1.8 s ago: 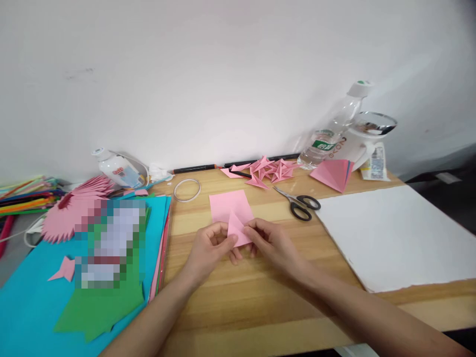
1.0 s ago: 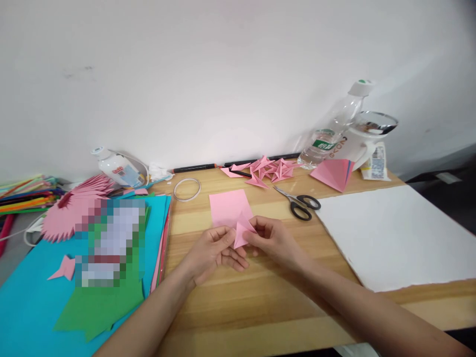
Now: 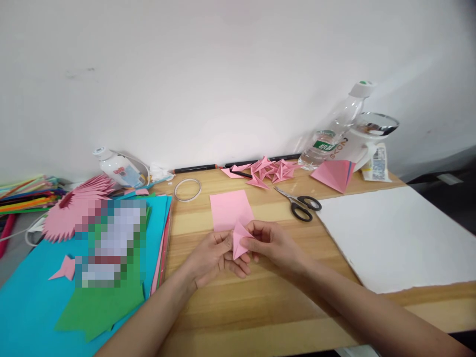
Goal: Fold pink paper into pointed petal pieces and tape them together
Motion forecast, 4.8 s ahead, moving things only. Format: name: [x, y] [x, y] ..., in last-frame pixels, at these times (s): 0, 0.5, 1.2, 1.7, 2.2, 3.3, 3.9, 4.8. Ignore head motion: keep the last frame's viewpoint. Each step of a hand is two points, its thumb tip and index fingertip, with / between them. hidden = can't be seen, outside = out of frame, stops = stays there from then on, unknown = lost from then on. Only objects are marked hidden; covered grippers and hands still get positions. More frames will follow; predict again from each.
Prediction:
folded pink paper petal: [240, 239] [244, 239] [245, 238] [248, 234] [248, 233] [246, 231] [248, 233] [248, 227]
left hand: [244, 237]/[248, 251] [246, 243]/[245, 253] [248, 241]/[245, 252] [248, 243]/[242, 251] [245, 243]/[244, 249] [242, 244]/[248, 238] [236, 251]/[251, 241] [244, 237]/[243, 242]
right hand: [241, 242]/[245, 246] [243, 241]/[248, 246] [242, 235]/[250, 245] [246, 231]/[255, 240] [248, 232]/[251, 239] [244, 231]/[249, 240] [246, 228]/[247, 238] [246, 226]/[248, 230]

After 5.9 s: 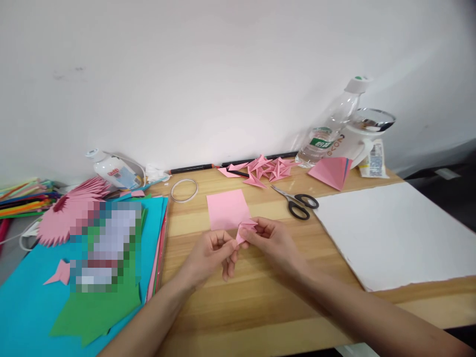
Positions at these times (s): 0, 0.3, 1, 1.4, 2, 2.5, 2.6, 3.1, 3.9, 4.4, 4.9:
folded pink paper petal: [244, 231] [242, 233] [236, 236] [238, 228] [233, 231] [236, 235] [239, 236] [243, 230] [242, 232] [238, 234] [240, 242]
left hand: [243, 242]/[236, 254] [246, 241]/[243, 244] [238, 238]/[234, 245] [239, 240]/[236, 232] [237, 235]/[237, 235] [240, 236]/[236, 239] [241, 237]/[237, 240] [240, 239]/[243, 231] [238, 236]/[236, 230] [235, 235]/[235, 236] [236, 238]/[237, 240]
right hand: [239, 230]/[242, 236] [238, 235]/[241, 240] [240, 234]/[240, 240] [243, 227]/[243, 230] [241, 233]/[237, 233] [236, 239]/[234, 240] [234, 239]/[234, 241] [240, 232]/[238, 233] [241, 231]/[243, 230] [239, 245]/[243, 240] [244, 237]/[238, 239]

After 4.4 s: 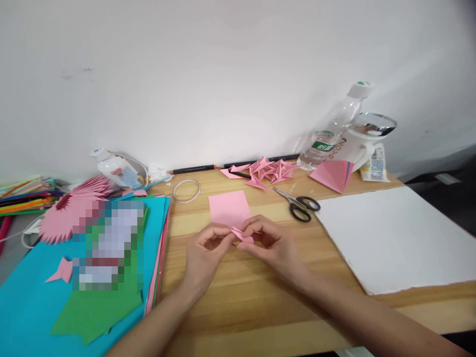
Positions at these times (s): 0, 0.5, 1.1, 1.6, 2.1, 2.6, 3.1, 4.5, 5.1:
folded pink paper petal: [240, 235] [242, 243] [244, 246] [244, 248] [245, 249] [241, 248] [242, 246] [241, 253] [246, 249]
left hand: [237, 236]/[237, 237] [239, 239]/[239, 241] [238, 251]/[242, 248] [236, 255]/[242, 251] [236, 254]/[248, 254] [238, 244]/[238, 241] [240, 242]/[241, 241] [241, 247]/[243, 253] [244, 248]/[248, 248]
right hand: [241, 246]/[246, 240] [247, 238]/[240, 240] [249, 243]/[244, 243] [250, 245]/[242, 240] [250, 246]/[244, 243] [248, 242]/[238, 238] [247, 243]/[245, 239] [245, 249]/[243, 247] [246, 239]/[248, 245]

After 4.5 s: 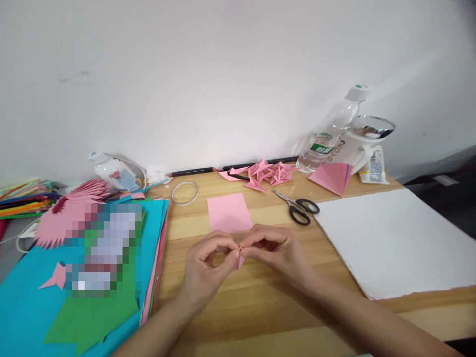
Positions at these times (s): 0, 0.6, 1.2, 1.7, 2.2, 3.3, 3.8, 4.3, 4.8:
folded pink paper petal: [240, 258] [245, 254] [240, 245] [242, 247] [240, 242] [244, 238] [242, 236] [239, 235] [240, 241]
left hand: [240, 252]/[242, 258] [243, 253]/[247, 252] [241, 245]/[230, 240] [238, 243]/[239, 247] [242, 243]/[232, 246] [240, 242]/[244, 246] [239, 241]/[241, 241] [237, 240]/[237, 242] [244, 244]/[239, 249]
right hand: [243, 254]/[242, 252] [245, 244]/[247, 250] [242, 246]/[239, 245] [242, 247]/[244, 238] [243, 245]/[240, 249] [243, 246]/[244, 238] [246, 241]/[249, 230] [249, 236]/[249, 225] [241, 244]/[242, 242]

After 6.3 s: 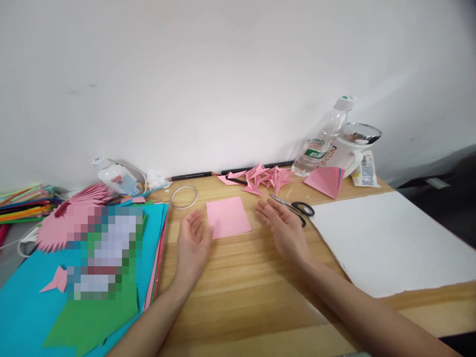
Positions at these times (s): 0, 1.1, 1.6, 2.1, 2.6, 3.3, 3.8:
square pink paper sheet: [228, 217] [230, 217] [222, 216] [220, 218] [203, 212] [205, 212] [211, 215]
black-handled scissors: [293, 207] [293, 207] [293, 207] [293, 207] [284, 204] [260, 208] [267, 219]
left hand: [214, 226]/[199, 214] [220, 227]/[215, 213] [214, 225]/[210, 215] [224, 232]/[225, 228] [209, 222]/[212, 235] [208, 223]/[209, 239] [213, 228]/[211, 247]
right hand: [268, 203]/[269, 198] [250, 222]/[248, 206] [249, 224]/[250, 211] [253, 218]/[251, 212] [298, 217]/[289, 212] [269, 214]/[253, 202] [253, 228]/[258, 216]

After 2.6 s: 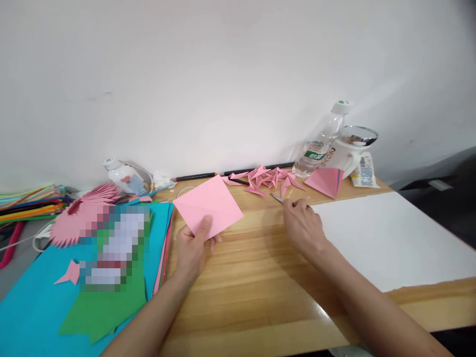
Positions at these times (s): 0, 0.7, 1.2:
black-handled scissors: [285, 203] [261, 204] [267, 214]
left hand: [213, 218]/[216, 231] [213, 219]/[213, 235] [217, 224]/[215, 242]
right hand: [298, 216]/[290, 211] [270, 210]/[255, 200] [255, 223]/[260, 213]

